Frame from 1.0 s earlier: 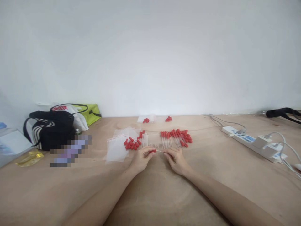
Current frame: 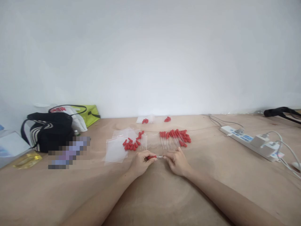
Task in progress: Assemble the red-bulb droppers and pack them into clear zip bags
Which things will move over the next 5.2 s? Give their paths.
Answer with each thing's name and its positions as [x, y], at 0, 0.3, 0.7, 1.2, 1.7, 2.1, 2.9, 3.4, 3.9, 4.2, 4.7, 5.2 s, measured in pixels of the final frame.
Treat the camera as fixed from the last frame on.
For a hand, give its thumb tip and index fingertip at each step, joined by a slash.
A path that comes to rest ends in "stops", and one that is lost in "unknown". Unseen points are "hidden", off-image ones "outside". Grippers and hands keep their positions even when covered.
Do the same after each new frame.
red rubber bulb: hidden hidden hidden hidden hidden hidden hidden [132, 145] [151, 150] [153, 152] stops
clear glass dropper tube: hidden hidden hidden hidden hidden hidden [172, 146] [170, 149] [169, 148] [163, 151] [161, 153] [162, 153]
left hand: [156, 159]/[157, 159] [157, 161]/[158, 161] [156, 158]/[158, 157] [139, 149]/[139, 144] [138, 150]/[138, 145] [138, 150]/[137, 146] [137, 145]/[135, 147] [134, 143]/[133, 146] [149, 151]/[151, 149] [155, 155]/[154, 153] [156, 156]/[158, 154] [156, 155]/[158, 156]
right hand: [166, 157]/[162, 160] [164, 158]/[162, 162] [162, 158]/[161, 162] [179, 135]/[180, 135] [171, 140]/[170, 141] [172, 141]/[171, 143] [175, 150]/[171, 148] [174, 151]/[170, 152] [173, 150]/[170, 152] [167, 153]/[165, 155] [164, 156]/[162, 158] [166, 155]/[163, 157]

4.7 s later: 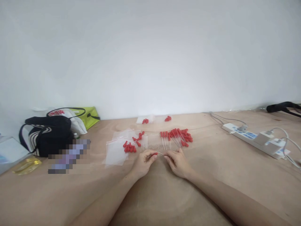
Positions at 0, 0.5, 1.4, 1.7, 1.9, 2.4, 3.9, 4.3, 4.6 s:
red rubber bulb: [155, 154] [155, 154] [155, 163] [156, 161] [156, 158] hidden hidden hidden hidden
clear glass dropper tube: [162, 154] [163, 154] [164, 161] [163, 160] [162, 158] hidden hidden hidden hidden
red rubber bulb: hidden hidden hidden hidden hidden hidden [136, 140] [152, 153] [153, 154]
left hand: [158, 157]/[159, 155] [157, 157]/[160, 156] [160, 164]/[160, 166] [159, 162]/[161, 163] [156, 157]/[159, 154] [149, 154]/[151, 149] [137, 140]/[136, 143] [151, 154]/[154, 152] [154, 156]/[156, 157]
right hand: [166, 156]/[163, 159] [168, 156]/[165, 158] [167, 161]/[165, 164] [165, 160]/[163, 164] [166, 158]/[165, 161] [174, 137]/[173, 137] [176, 143]/[177, 144] [172, 153]/[166, 151] [166, 156]/[162, 157]

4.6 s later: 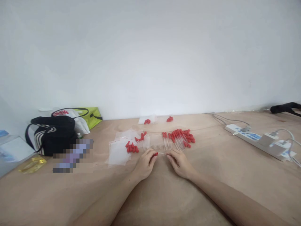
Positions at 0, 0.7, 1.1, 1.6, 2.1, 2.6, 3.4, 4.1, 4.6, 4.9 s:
red rubber bulb: [156, 154] [157, 161] [157, 162] [156, 159] [188, 131] hidden hidden hidden hidden hidden
clear glass dropper tube: [163, 154] [164, 161] [163, 162] [161, 159] hidden hidden hidden hidden hidden hidden
clear glass dropper tube: hidden hidden hidden hidden hidden hidden hidden [171, 149] [165, 155] [165, 158]
left hand: [156, 156]/[158, 157] [158, 161]/[160, 164] [159, 164]/[160, 167] [157, 160]/[162, 156] [154, 158]/[156, 154] [152, 157]/[154, 154] [139, 150]/[135, 150] [157, 158]/[158, 152] [159, 160]/[162, 155] [159, 159]/[162, 158]
right hand: [169, 157]/[165, 158] [169, 161]/[163, 161] [167, 161]/[165, 166] [164, 159]/[163, 163] [180, 135]/[180, 135] [175, 136]/[175, 136] [171, 140]/[170, 143] [178, 153]/[172, 151] [170, 158]/[165, 158] [169, 159]/[164, 159]

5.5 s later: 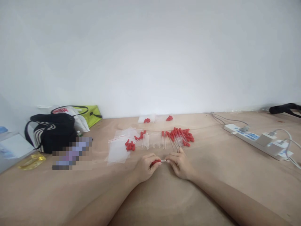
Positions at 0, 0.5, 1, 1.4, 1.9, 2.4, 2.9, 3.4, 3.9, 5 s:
red rubber bulb: hidden hidden hidden hidden hidden hidden [137, 146] [153, 153] [153, 153] [155, 163]
clear glass dropper tube: hidden hidden hidden hidden hidden hidden [172, 142] [165, 151] [162, 153] [164, 161]
left hand: [160, 163]/[161, 165] [158, 160]/[159, 154] [148, 155]/[149, 149] [145, 151]/[145, 148] [138, 148]/[137, 146] [135, 147]/[132, 146] [137, 147]/[134, 149] [155, 157]/[156, 151] [157, 156]/[157, 155] [159, 163]/[160, 166]
right hand: [168, 161]/[165, 163] [166, 157]/[166, 160] [174, 137]/[173, 138] [167, 137]/[169, 139] [169, 138]/[170, 142] [170, 140]/[169, 143] [177, 144]/[176, 146] [172, 153]/[168, 156] [167, 156]/[164, 158] [167, 160]/[165, 164]

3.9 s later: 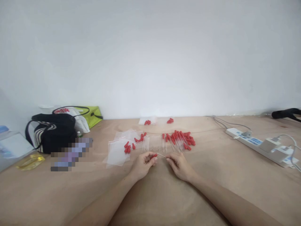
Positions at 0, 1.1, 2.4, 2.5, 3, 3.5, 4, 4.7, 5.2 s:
red rubber bulb: [154, 156] [156, 166] hidden hidden hidden hidden hidden hidden hidden
clear glass dropper tube: [163, 156] [164, 164] hidden hidden hidden hidden hidden hidden hidden
clear glass dropper tube: hidden hidden hidden hidden hidden [170, 146] [168, 155] [161, 153] [160, 156]
left hand: [158, 159]/[158, 157] [160, 166]/[161, 169] [154, 164]/[157, 162] [154, 164]/[157, 162] [154, 164]/[157, 162] [142, 137]/[141, 139] [148, 133]/[146, 132] [153, 158]/[152, 156] [155, 157]/[156, 157]
right hand: [168, 159]/[165, 161] [168, 163]/[165, 167] [168, 144]/[169, 144] [169, 144]/[169, 144] [168, 142]/[168, 146] [177, 150]/[177, 156] [173, 158]/[175, 161] [170, 157]/[163, 156] [165, 158]/[163, 162]

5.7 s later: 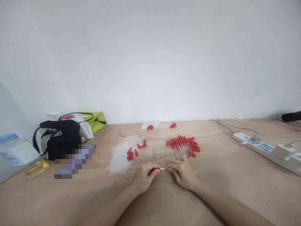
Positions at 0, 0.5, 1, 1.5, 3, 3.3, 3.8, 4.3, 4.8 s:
clear glass dropper tube: [164, 168] [165, 172] [173, 151] hidden hidden hidden hidden hidden hidden
red rubber bulb: hidden hidden hidden hidden [154, 160] [156, 161] [157, 163] [156, 163] [158, 171]
clear glass dropper tube: hidden hidden hidden hidden [166, 163] [165, 162] [165, 163] [163, 164] [166, 171]
left hand: [159, 171]/[161, 173] [160, 174]/[163, 176] [157, 171]/[158, 161] [157, 173]/[160, 170] [156, 161]/[155, 156] [158, 164]/[155, 162] [161, 166]/[158, 162] [161, 165]/[161, 164] [162, 173]/[163, 175]
right hand: [171, 168]/[167, 172] [169, 170]/[167, 176] [176, 153]/[174, 154] [172, 146]/[174, 149] [174, 168]/[168, 168] [171, 166]/[167, 168] [171, 167]/[167, 169] [169, 168]/[165, 171] [172, 170]/[168, 174]

